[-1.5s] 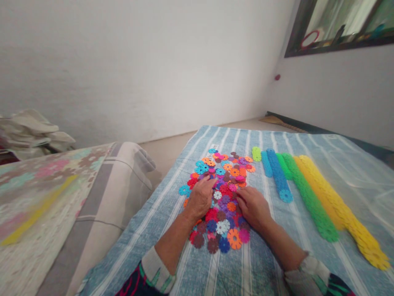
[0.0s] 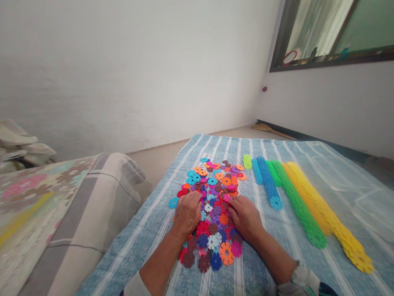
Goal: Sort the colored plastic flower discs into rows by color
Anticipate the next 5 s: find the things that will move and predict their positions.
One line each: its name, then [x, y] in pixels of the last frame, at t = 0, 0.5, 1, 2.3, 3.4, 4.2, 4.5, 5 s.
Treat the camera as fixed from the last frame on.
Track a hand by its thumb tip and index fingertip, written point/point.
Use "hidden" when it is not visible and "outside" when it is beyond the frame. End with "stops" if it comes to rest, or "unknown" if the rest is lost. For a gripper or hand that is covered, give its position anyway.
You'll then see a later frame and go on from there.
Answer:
lime green flower disc: hidden hidden hidden hidden hidden [236, 167] [255, 172] [250, 167]
left hand: [198, 202]/[203, 197] [199, 201]/[203, 196] [199, 201]/[203, 196] [234, 179]/[239, 175] [226, 171]/[228, 171] [236, 171]/[235, 173] [254, 176]/[254, 178] [249, 171]/[251, 171]

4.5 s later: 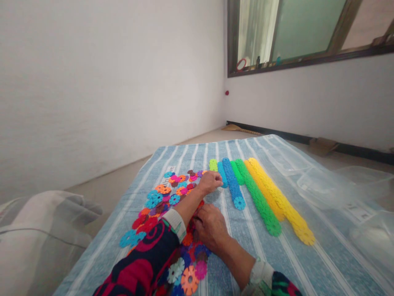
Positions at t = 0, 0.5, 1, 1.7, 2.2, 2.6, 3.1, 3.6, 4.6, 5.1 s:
lime green flower disc: [220, 180] [216, 175] [213, 173] stops
left hand: [221, 184]/[221, 186] [216, 179]/[219, 179] [201, 187]/[202, 188] [192, 191]/[191, 192] [185, 192]/[183, 192] [182, 205]/[182, 203] [175, 218]/[179, 213] [171, 225]/[181, 218] [167, 226]/[175, 219] [167, 226]/[175, 220]

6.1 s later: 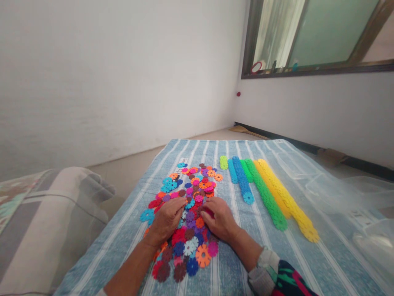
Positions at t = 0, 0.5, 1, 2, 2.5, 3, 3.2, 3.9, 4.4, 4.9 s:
right hand: [203, 212]/[201, 212] [206, 210]/[205, 212] [207, 209]/[206, 215] [208, 210]/[205, 214] [209, 210]/[205, 215] [209, 212]/[205, 216] [209, 212]/[205, 216] [209, 212]/[204, 215] [216, 220]/[213, 210] [216, 222]/[211, 217]

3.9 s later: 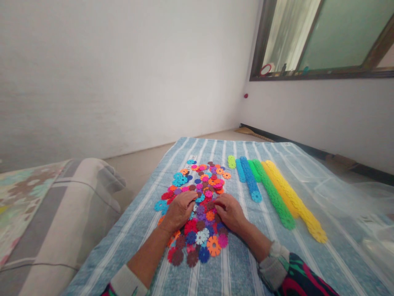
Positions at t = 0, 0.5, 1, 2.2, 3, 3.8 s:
left hand: [193, 201]/[199, 197] [193, 202]/[199, 198] [192, 201]/[198, 198] [188, 199]/[194, 194] [186, 197]/[191, 189] [184, 197]/[190, 190]
right hand: [217, 206]/[213, 209] [225, 214]/[221, 205] [224, 216]/[220, 211] [227, 213]/[221, 212] stops

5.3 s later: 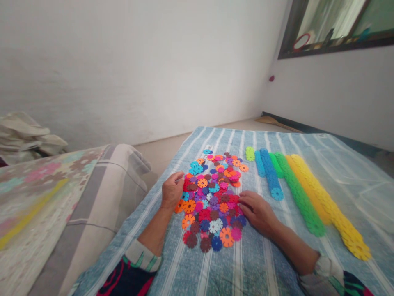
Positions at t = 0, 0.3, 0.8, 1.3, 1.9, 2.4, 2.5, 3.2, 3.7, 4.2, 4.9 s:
left hand: [182, 179]/[185, 174] [183, 179]/[185, 175] [184, 179]/[186, 175] [184, 178]/[187, 176] [185, 179]/[188, 177] [185, 179]/[188, 177] [185, 179]/[188, 177] [195, 181]/[198, 179] [203, 184]/[203, 179] [202, 184]/[202, 180] [197, 178]/[199, 179]

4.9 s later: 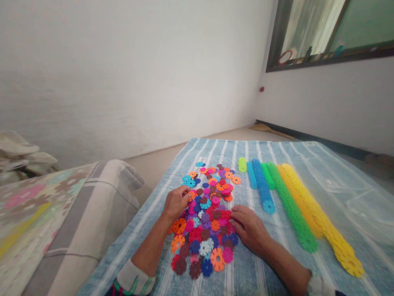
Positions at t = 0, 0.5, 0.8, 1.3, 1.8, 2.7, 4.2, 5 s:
left hand: [189, 195]/[192, 196] [194, 193]/[198, 191] [205, 179]/[210, 178] [204, 185]/[208, 185] [209, 180]/[212, 181] [208, 182]/[207, 180] [194, 182]/[195, 181] [193, 177]/[195, 176]

